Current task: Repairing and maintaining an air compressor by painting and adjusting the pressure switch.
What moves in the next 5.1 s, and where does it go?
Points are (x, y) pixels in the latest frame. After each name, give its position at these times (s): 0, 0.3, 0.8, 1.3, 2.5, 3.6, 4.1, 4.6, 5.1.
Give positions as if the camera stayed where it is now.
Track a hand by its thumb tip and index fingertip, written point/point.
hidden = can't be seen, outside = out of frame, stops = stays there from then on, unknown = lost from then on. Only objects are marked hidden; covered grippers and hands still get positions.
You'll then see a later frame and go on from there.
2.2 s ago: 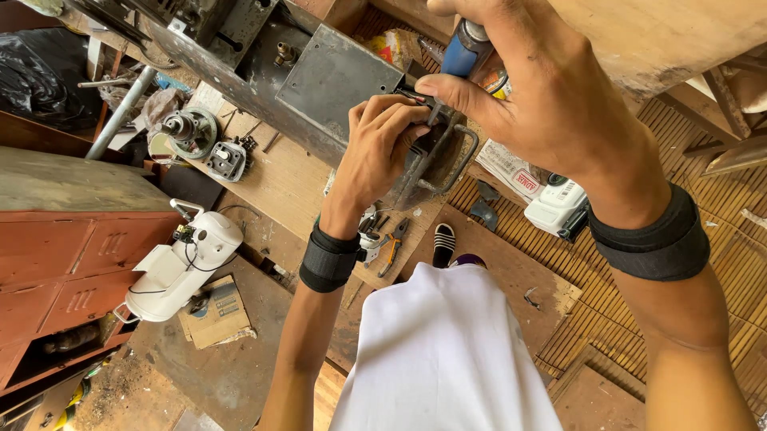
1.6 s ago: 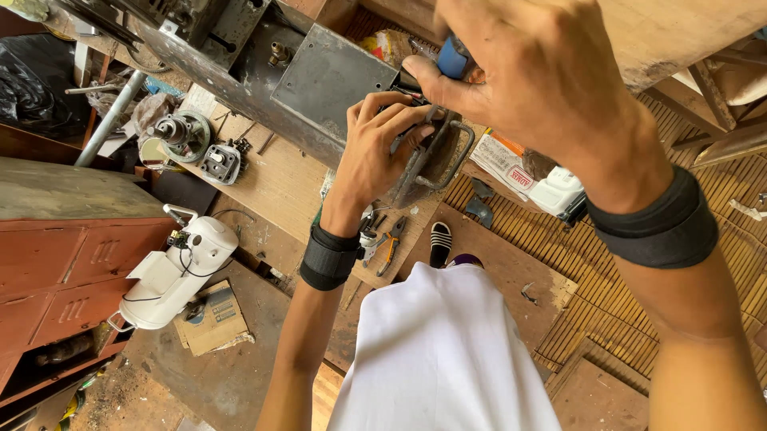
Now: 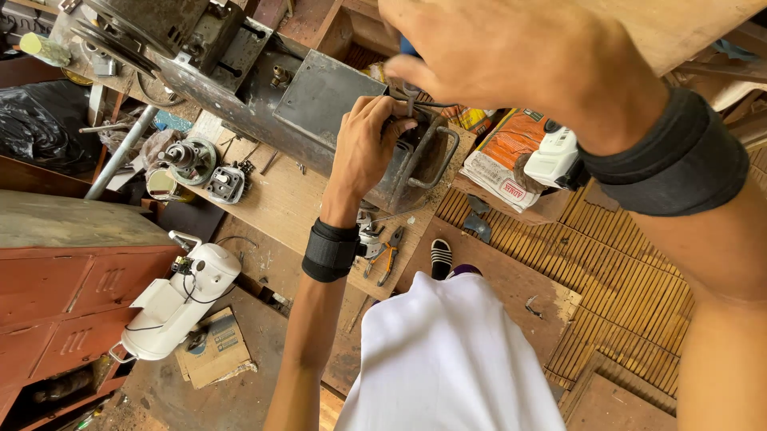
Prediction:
blue-handled screwdriver: (409, 60) (416, 81) (409, 77) (410, 69) (412, 66) (449, 61) (505, 21) (486, 46) (483, 53)
left hand: (413, 121)/(405, 110) (418, 124)/(412, 108) (417, 125)/(411, 110) (415, 127)/(408, 110) (410, 139)/(401, 126) (391, 141)/(388, 135) (388, 140)/(379, 140) (384, 137)/(379, 138) (396, 143)/(380, 133)
right hand: (392, 79)/(411, 26) (415, 97)/(411, 64) (398, 95)/(400, 55) (380, 95)/(392, 44) (394, 93)/(383, 48) (439, 86)/(419, 12) (513, 14)/outside (474, 30)/outside (474, 33)/outside

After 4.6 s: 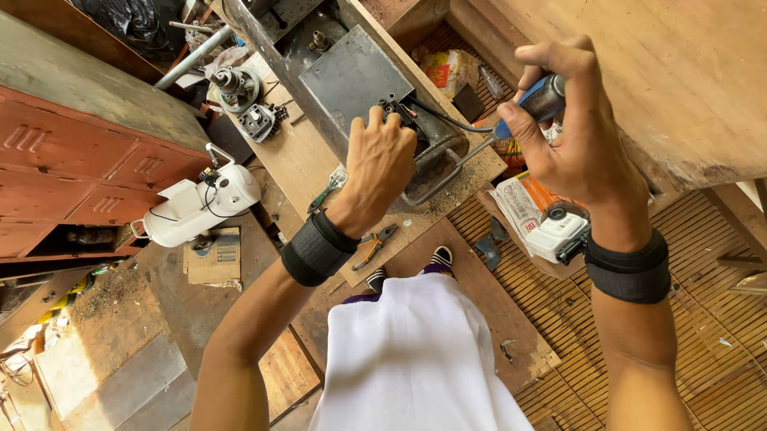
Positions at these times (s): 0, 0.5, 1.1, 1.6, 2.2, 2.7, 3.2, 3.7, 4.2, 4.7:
blue-handled screwdriver: (506, 127) (502, 131) (523, 169) (471, 213) (461, 194) (426, 173) (424, 164) (432, 164) stops
left hand: (401, 152)/(396, 150) (400, 167)/(389, 151) (323, 203)/(323, 199) (353, 213)/(356, 211) (354, 185)/(352, 185) (393, 159)/(384, 141) (397, 154)/(383, 140) (404, 161)/(388, 140) (403, 168)/(391, 147) (403, 165)/(390, 151)
right hand: (504, 105)/(532, 62) (505, 107)/(534, 65) (558, 163)/(566, 155) (497, 231)/(514, 219) (476, 185)/(505, 168) (412, 160)/(412, 141) (396, 161)/(402, 138) (404, 166)/(408, 145) (404, 172)/(407, 155) (400, 171)/(401, 159)

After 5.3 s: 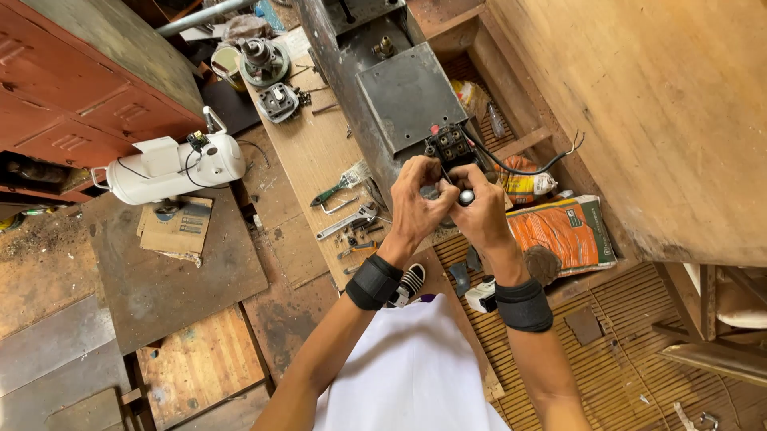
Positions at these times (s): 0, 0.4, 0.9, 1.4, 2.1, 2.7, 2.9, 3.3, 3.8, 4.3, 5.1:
blue-handled screwdriver: (466, 196) (475, 196) (476, 193) (484, 203) (496, 201) (490, 207) (479, 207) (483, 210) (501, 182) (496, 166) (494, 180)
small dark ring nut: hidden hidden (447, 176) (431, 174) (339, 227) hidden hidden hidden hidden hidden hidden
left hand: (448, 183)/(437, 169) (448, 181)/(439, 166) (439, 181)/(434, 174) (432, 178)/(425, 174) (337, 225)/(335, 226) (345, 222)/(345, 223) (347, 222)/(348, 225) (346, 221)/(343, 221) (374, 183)/(364, 189) (462, 149)/(477, 113) (477, 144)/(490, 127)
right hand: (437, 188)/(449, 177) (447, 184)/(453, 169) (447, 186)/(452, 170) (453, 192)/(460, 167) (469, 178)/(474, 161) (473, 187)/(481, 172) (466, 187)/(476, 168) (473, 188)/(481, 169) (490, 152)/(501, 154) (480, 143)/(489, 145) (483, 153)/(491, 146)

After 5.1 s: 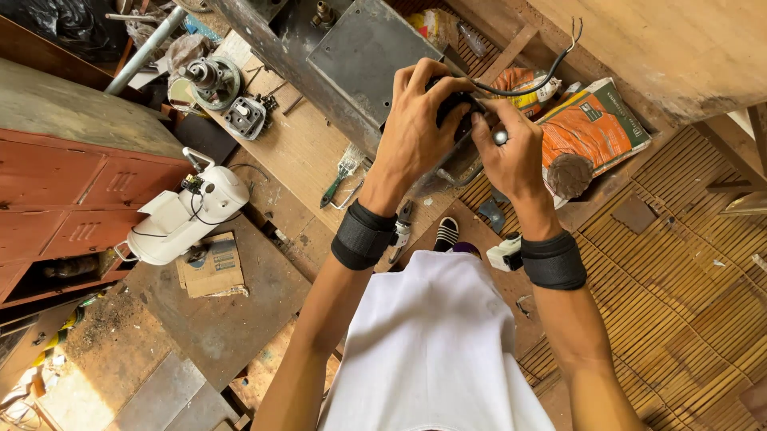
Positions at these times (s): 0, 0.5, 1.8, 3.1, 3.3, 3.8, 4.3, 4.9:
blue-handled screwdriver: (500, 136) (503, 133) (515, 129) (522, 125) (524, 123) (525, 123) (529, 166) (426, 228)
small black cable gland: hidden hidden hidden hidden hidden (484, 106) (490, 147) (368, 214)
left hand: (462, 108)/(469, 83) (468, 118)/(468, 91) (472, 108)/(461, 85) (469, 113)/(464, 89) (469, 112)/(463, 90) (456, 119)/(459, 91) (415, 139)/(414, 113) (369, 225)/(366, 199)
right hand: (474, 113)/(478, 100) (474, 117)/(483, 103) (479, 113)/(483, 78) (492, 115)/(479, 86) (501, 113)/(479, 85) (491, 119)/(489, 99) (492, 155)/(499, 139) (377, 223)/(373, 210)

